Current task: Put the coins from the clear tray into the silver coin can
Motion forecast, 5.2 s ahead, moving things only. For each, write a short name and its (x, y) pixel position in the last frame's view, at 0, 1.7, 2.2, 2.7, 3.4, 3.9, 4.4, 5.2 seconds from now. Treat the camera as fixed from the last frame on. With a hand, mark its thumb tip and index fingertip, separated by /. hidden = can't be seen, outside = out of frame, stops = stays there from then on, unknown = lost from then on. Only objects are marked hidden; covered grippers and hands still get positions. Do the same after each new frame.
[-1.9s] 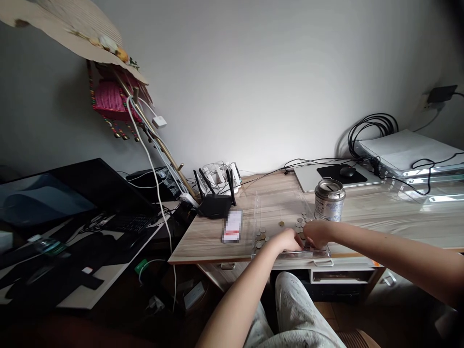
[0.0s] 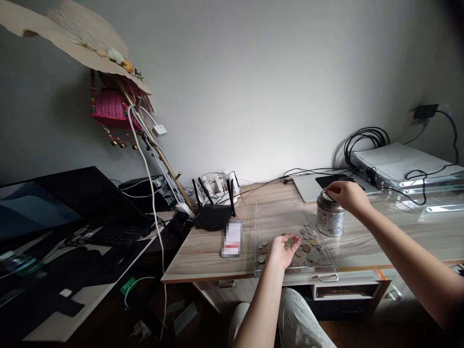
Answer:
left hand: (289, 239)/(290, 234) (293, 231)/(294, 236) (292, 243)/(294, 234) (292, 237)/(295, 233) (294, 242)/(296, 233) (294, 234)/(295, 228) (295, 242)/(293, 232) (280, 228)/(293, 230)

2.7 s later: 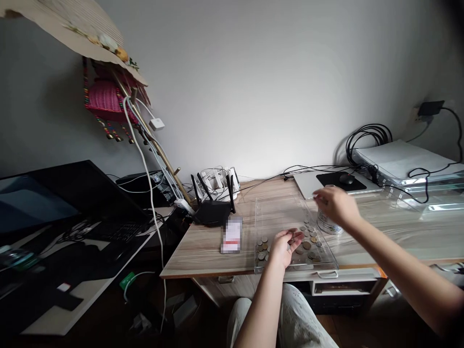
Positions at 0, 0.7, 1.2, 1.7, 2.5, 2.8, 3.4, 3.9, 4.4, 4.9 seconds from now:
handful of coins: (292, 238) (292, 245) (291, 236) (292, 245) (290, 247) (289, 247) hidden hidden hidden hidden
left hand: (293, 234)/(296, 230) (295, 239)/(297, 230) (295, 231)/(296, 225) (296, 239)/(293, 228) (281, 225)/(293, 226) (281, 225)/(293, 226) (275, 224)/(287, 222) (291, 231)/(293, 230) (279, 258)/(280, 256) (295, 258)/(294, 253)
right hand: (315, 201)/(314, 199) (333, 191)/(333, 191) (295, 231)/(294, 235) (333, 191)/(334, 192) (315, 201)/(313, 197) (334, 192)/(334, 190) (306, 216)/(304, 216) (317, 204)/(316, 203) (301, 260)/(299, 257) (328, 258)/(307, 246)

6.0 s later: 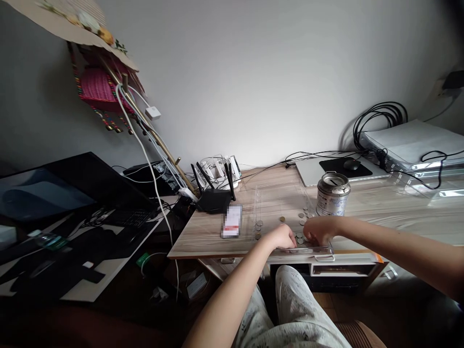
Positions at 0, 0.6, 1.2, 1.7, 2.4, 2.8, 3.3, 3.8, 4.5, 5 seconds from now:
silver coin can: (332, 196) (332, 196) (332, 196) (332, 196) (332, 196) (332, 196) (326, 194) (314, 184) stops
handful of coins: hidden hidden (288, 224) (287, 225) (286, 223) (278, 199) (276, 191) (275, 192) (276, 195) (274, 196)
left hand: (292, 249)/(296, 249) (295, 248)/(301, 249) (285, 217)/(291, 217) (286, 218)/(289, 219) (290, 219)/(292, 218) (282, 194)/(287, 196) (279, 187)/(283, 191) (278, 187)/(281, 192) (279, 197)/(283, 193) (279, 188)/(282, 193)
right hand: (323, 245)/(317, 248) (327, 244)/(320, 249) (290, 214)/(292, 220) unknown

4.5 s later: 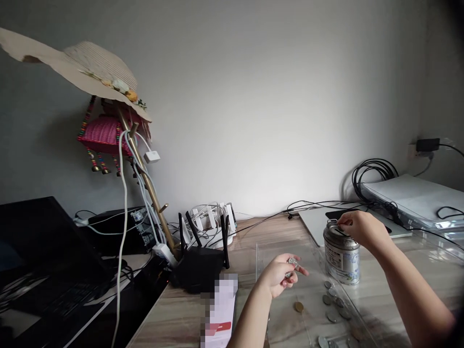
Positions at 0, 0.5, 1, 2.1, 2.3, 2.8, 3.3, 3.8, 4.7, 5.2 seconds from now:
handful of coins: (291, 267) (288, 267) (282, 263) (283, 267) (282, 263) hidden hidden hidden hidden hidden
left hand: (296, 270)/(299, 262) (294, 255)/(299, 263) (277, 245)/(291, 250) (276, 243)/(292, 247) (271, 239)/(289, 242) (269, 238)/(288, 235) (263, 239)/(272, 238) (281, 301)/(289, 298) (283, 340)/(286, 322) outside/(295, 337)
right hand: (341, 224)/(339, 225) (296, 250)/(290, 253) (338, 224)/(338, 225) (341, 226)/(339, 228) (332, 220)/(333, 222) (307, 234)/(305, 238) (336, 228)/(339, 232) (339, 228)/(339, 229) (317, 255)/(315, 250) unknown

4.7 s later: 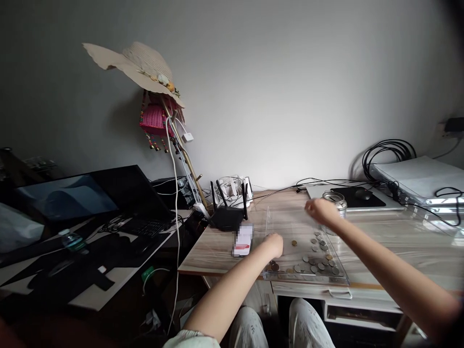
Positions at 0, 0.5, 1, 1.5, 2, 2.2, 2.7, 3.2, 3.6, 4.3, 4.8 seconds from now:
handful of coins: hidden hidden hidden hidden hidden hidden (300, 262) (291, 229) (289, 215) stops
left hand: (279, 252)/(282, 246) (290, 257)/(286, 251) unknown

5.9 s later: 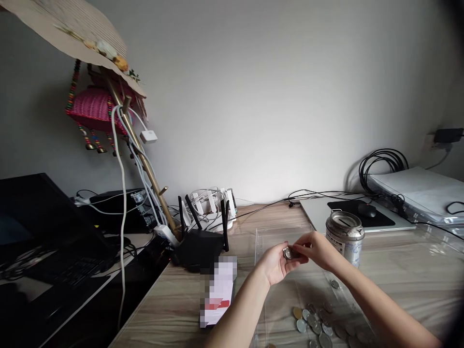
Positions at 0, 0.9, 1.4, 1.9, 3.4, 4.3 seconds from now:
left hand: (290, 243)/(300, 249) (291, 253)/(298, 249) (293, 249)/(299, 248) (294, 248)/(304, 258) (292, 248)/(298, 249) (294, 248)/(297, 249)
right hand: (293, 245)/(295, 254) (335, 215)/(333, 213) (314, 233)/(309, 234) (340, 213)/(337, 211) (297, 247)/(297, 249) (315, 229)/(311, 223)

